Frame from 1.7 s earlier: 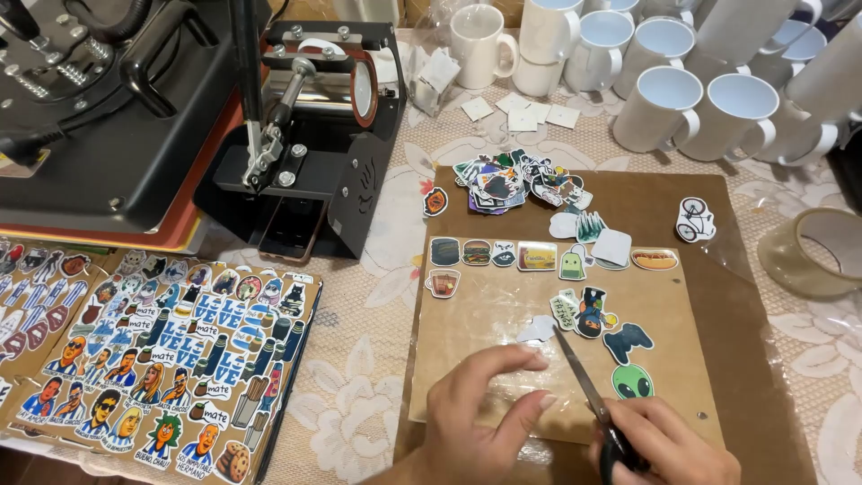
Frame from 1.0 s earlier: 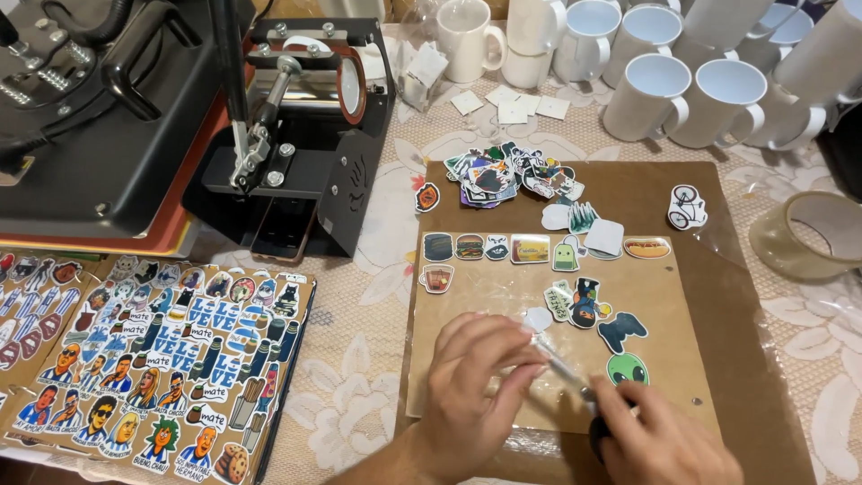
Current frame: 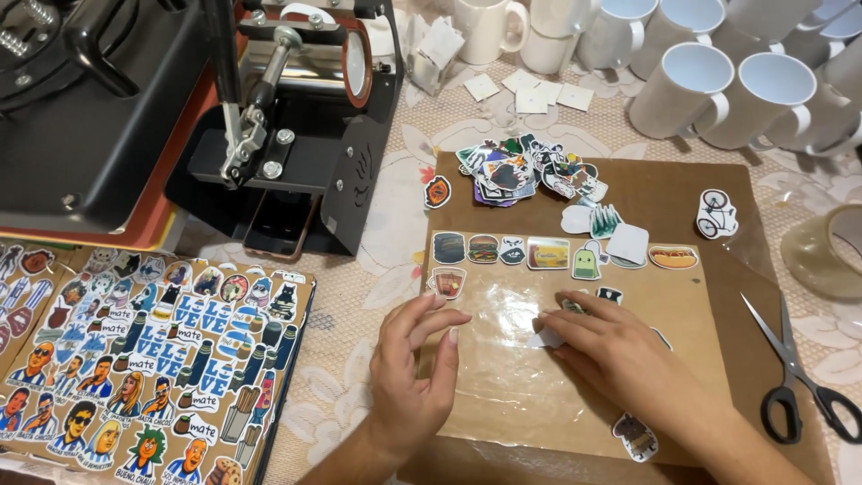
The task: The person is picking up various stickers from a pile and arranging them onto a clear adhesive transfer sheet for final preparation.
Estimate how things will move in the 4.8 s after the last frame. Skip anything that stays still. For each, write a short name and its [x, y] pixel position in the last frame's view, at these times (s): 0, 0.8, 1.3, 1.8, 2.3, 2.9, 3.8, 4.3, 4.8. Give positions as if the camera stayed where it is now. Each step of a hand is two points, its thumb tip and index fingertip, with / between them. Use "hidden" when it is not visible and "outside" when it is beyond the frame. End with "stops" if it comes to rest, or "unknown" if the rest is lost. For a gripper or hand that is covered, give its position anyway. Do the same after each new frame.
ice cream cone sticker: [545, 337] [540, 375] stops
white sticker with black rings: hidden hidden [585, 198] [600, 244] [540, 395] [540, 395] [540, 395] [540, 395] hidden
round white arrow sticker: [576, 218] [576, 218] [576, 218] [576, 218] [576, 218] [576, 218] [579, 245] [555, 379] [539, 406]
left hand: [452, 336]/[429, 298] [469, 348]/[452, 308] [474, 351]/[457, 315] [471, 348]/[457, 306] [471, 346]/[457, 305] [462, 340]/[450, 303] [505, 423]/[510, 312] [491, 363]/[486, 293] [523, 416]/[522, 325]
right hand: [552, 351]/[543, 325] [578, 242]/[569, 211] [607, 206]/[608, 189] [625, 248]/[625, 237] [613, 276]/[615, 273] [628, 238]/[629, 230] [593, 250]/[591, 247] [567, 371]/[555, 368] [636, 373]/[622, 317]

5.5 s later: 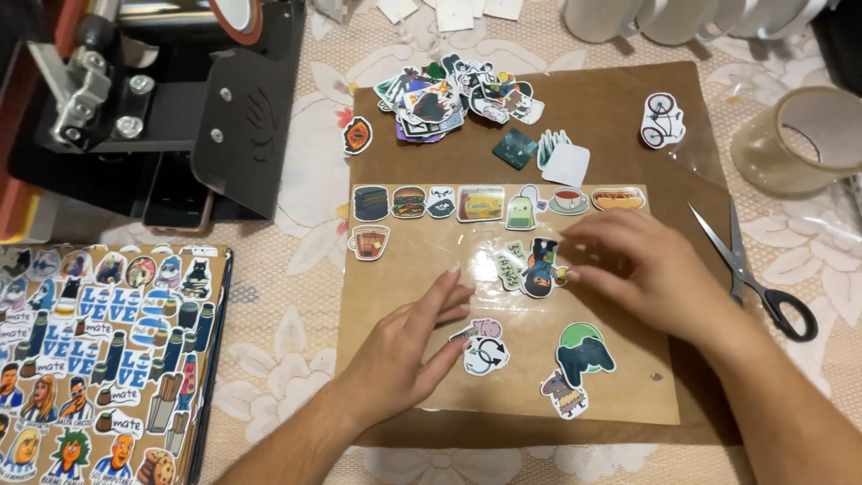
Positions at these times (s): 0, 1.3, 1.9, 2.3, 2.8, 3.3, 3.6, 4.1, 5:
dark cartoon character sticker: [540, 268] [513, 336] stops
yellow rectangular food sticker: [566, 164] [566, 160] [488, 364] [484, 393] [496, 411] [504, 427] [503, 426] [498, 367] [432, 239]
left hand: [467, 344]/[454, 273] [442, 323]/[418, 245] [468, 364]/[417, 256] [467, 383]/[396, 448] [463, 435]/[454, 434] [449, 456]/[466, 437] [477, 425]/[503, 414] [482, 380]/[371, 300] [415, 307]/[330, 208]
right hand: [572, 276]/[562, 240] [582, 157]/[584, 127] [520, 375]/[518, 379] [528, 409]/[517, 387] [542, 411]/[531, 392] [535, 401]/[536, 400] [537, 400]/[536, 402] [516, 371]/[516, 351] [453, 224]/[455, 190]

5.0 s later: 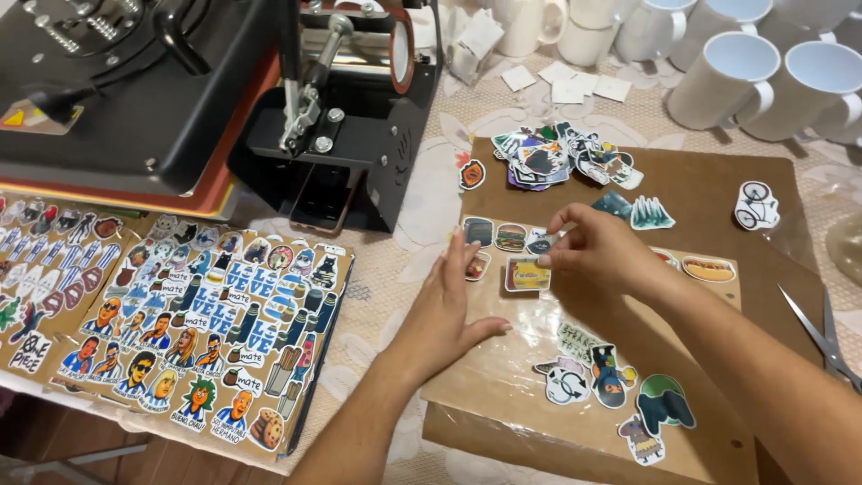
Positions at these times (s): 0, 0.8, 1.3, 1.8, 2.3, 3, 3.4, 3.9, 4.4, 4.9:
yellow rectangular food sticker: [528, 275] [512, 270] stops
pine forest sticker: [651, 214] [651, 214] [651, 214] [651, 214] [645, 210] [615, 190] [613, 379] stops
dark teal square sticker: [613, 206] [613, 206] [613, 206] [613, 206] [613, 206] [611, 197] [597, 362] [597, 362] [597, 362] hidden
small bunch of cartoon stickers: hidden hidden hidden hidden [614, 168] [614, 168] [614, 168] [605, 161] [631, 187] [588, 360]
left hand: [510, 331]/[454, 232] [502, 322]/[475, 237] [502, 323]/[482, 237] [488, 293]/[479, 248] [492, 303]/[489, 256] [488, 302]/[485, 254] [500, 311]/[501, 266] [485, 304]/[484, 258] [491, 304]/[484, 256] [550, 357]/[531, 289]
right hand: [547, 265]/[551, 236] [529, 258]/[534, 235] [511, 270]/[528, 244] [622, 225]/[630, 228] [637, 228]/[662, 200] [624, 200]/[631, 185] [625, 358]/[624, 320] [604, 179]/[621, 161] [639, 204]/[633, 193] [588, 369]/[583, 370]

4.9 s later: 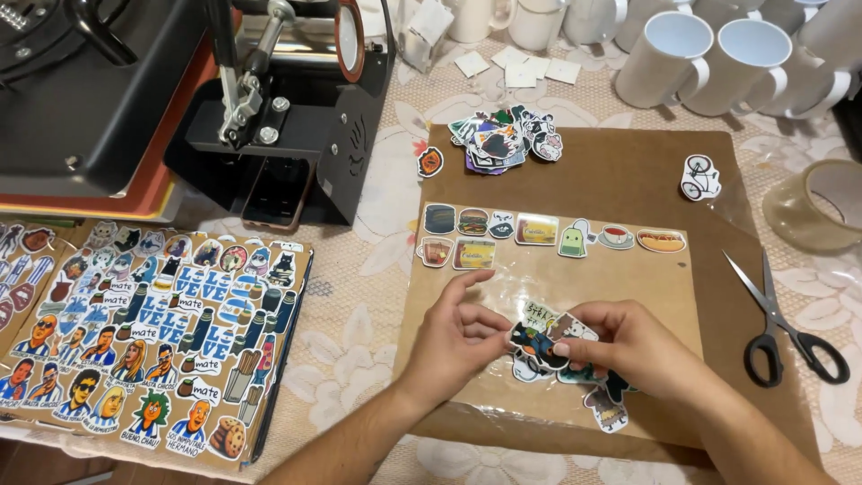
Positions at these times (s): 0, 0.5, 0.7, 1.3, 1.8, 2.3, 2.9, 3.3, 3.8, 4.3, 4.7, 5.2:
small bunch of cartoon stickers: [552, 338] [550, 369] [550, 369] [550, 369] hidden hidden hidden hidden hidden hidden hidden hidden
bunch of black-and-white stickers: [543, 137] [543, 137] [540, 135] [565, 186] [518, 322] [540, 346] [589, 354] stops
bunch of stickers with spade design: hidden [492, 142] [492, 142] [492, 142] [492, 142] [492, 142] [497, 139] [536, 150] [526, 328] [519, 339] [525, 343] [525, 343]
stack of assorted stickers: [494, 150] [494, 150] [494, 150] [494, 150] [494, 150] [494, 150] [494, 150] [494, 150] [494, 150] [494, 150] [492, 147] [506, 116]
blue-purple square sticker: hidden hidden hidden hidden hidden hidden hidden [488, 139] [488, 139] [488, 139] [488, 141] [499, 108]
left hand: [515, 339]/[494, 274] [497, 322]/[480, 270] [487, 317]/[479, 270] [482, 304]/[460, 260] [493, 319]/[474, 269] [509, 345]/[493, 273] [480, 315]/[465, 259] [478, 314]/[457, 259] [504, 331]/[483, 267] [480, 310]/[454, 251] [488, 325]/[472, 267] [473, 320]/[456, 262]
right hand: [555, 348]/[550, 349] [579, 275]/[581, 233] [545, 176]/[548, 132] [584, 204]/[570, 187] [566, 355]/[544, 331] [565, 374]/[571, 346] [496, 168]/[492, 143] [547, 146]/[535, 143] [550, 364]/[532, 342] [546, 382]/[539, 332] [503, 189]/[491, 151] [515, 128]/[494, 102]

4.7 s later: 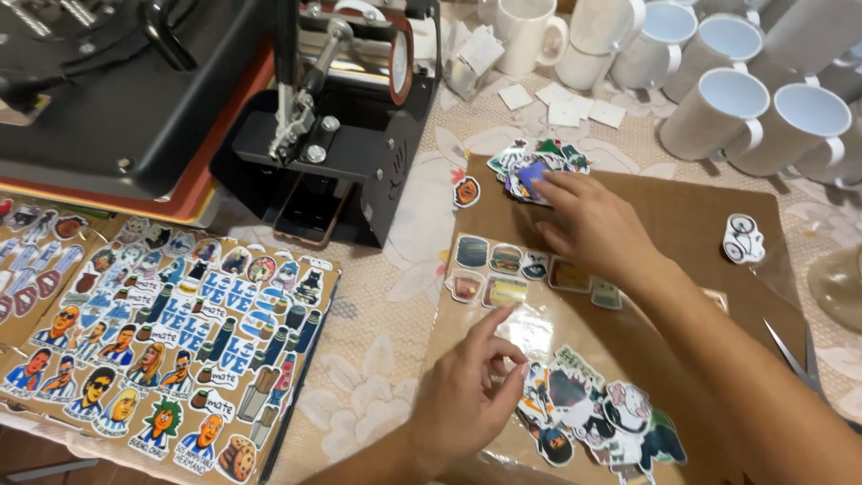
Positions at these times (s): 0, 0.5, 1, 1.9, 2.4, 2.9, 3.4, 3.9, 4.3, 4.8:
stack of assorted stickers: [535, 182] [547, 151] [544, 369] [578, 391] [582, 396] [610, 407] [705, 336] [849, 280] [824, 279] [692, 303]
blue-purple square sticker: [536, 178] [546, 144] [545, 360] [590, 383] [594, 381] [613, 391] [710, 329] [861, 279] [847, 276] [717, 289]
laptop sticker: hidden hidden hidden [519, 368] [517, 368] [493, 356] [498, 350] [526, 348] [717, 239] [718, 229]
white bicycle sticker: hidden hidden hidden [533, 351] [537, 348] [520, 342] [643, 266] [777, 217] stops
left hand: [522, 370]/[510, 307] [509, 364]/[497, 302] [528, 364]/[514, 298] [534, 369]/[498, 292] [531, 363]/[502, 300] [514, 351]/[478, 291] [510, 354]/[469, 290] [527, 347]/[501, 285] [718, 232]/[703, 168] [697, 323]/[671, 245]
right hand: [543, 226]/[535, 186] [558, 164]/[540, 136] [573, 410]/[541, 376] [569, 389]/[572, 368] [573, 385]/[568, 357] [587, 388]/[576, 368] [695, 325]/[685, 290] [848, 260]/outside [834, 259]/[858, 249] [735, 281]/[711, 259]

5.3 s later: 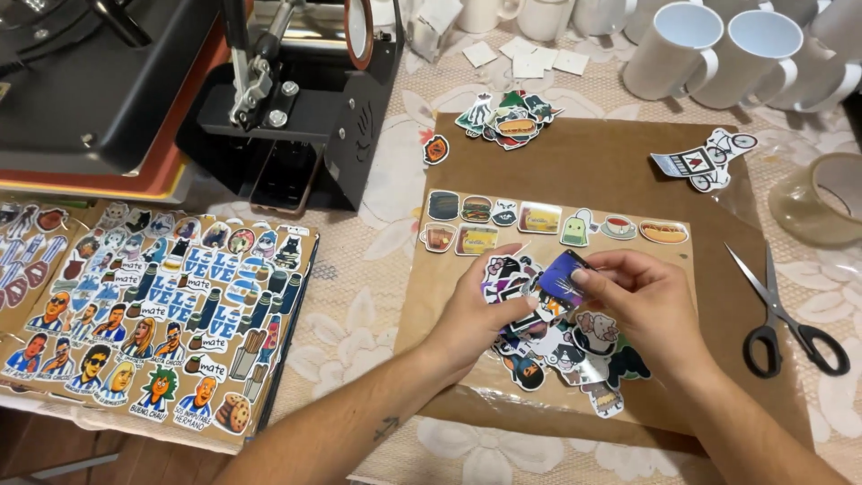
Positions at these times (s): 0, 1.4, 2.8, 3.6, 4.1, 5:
stack of assorted stickers: [515, 287] [484, 287] [480, 287] [500, 306] [487, 296] [493, 295]
blue-purple square sticker: [566, 276] [609, 260] [552, 329] [548, 324] [571, 163] [569, 160]
laptop sticker: hidden [522, 305] [685, 152] stops
orange and black round sticker: hidden hidden [514, 299] [530, 323] [518, 307] [559, 342]
left hand: [537, 301]/[521, 250] [516, 300]/[497, 253] [509, 292]/[486, 248] [528, 313]/[510, 266] [512, 296]/[497, 258] [498, 293]/[503, 268]
right hand: [578, 277]/[583, 266] [630, 259]/[628, 243] [551, 326]/[547, 312] [548, 317]/[548, 321] [586, 166]/[588, 155] [560, 296]/[562, 279]

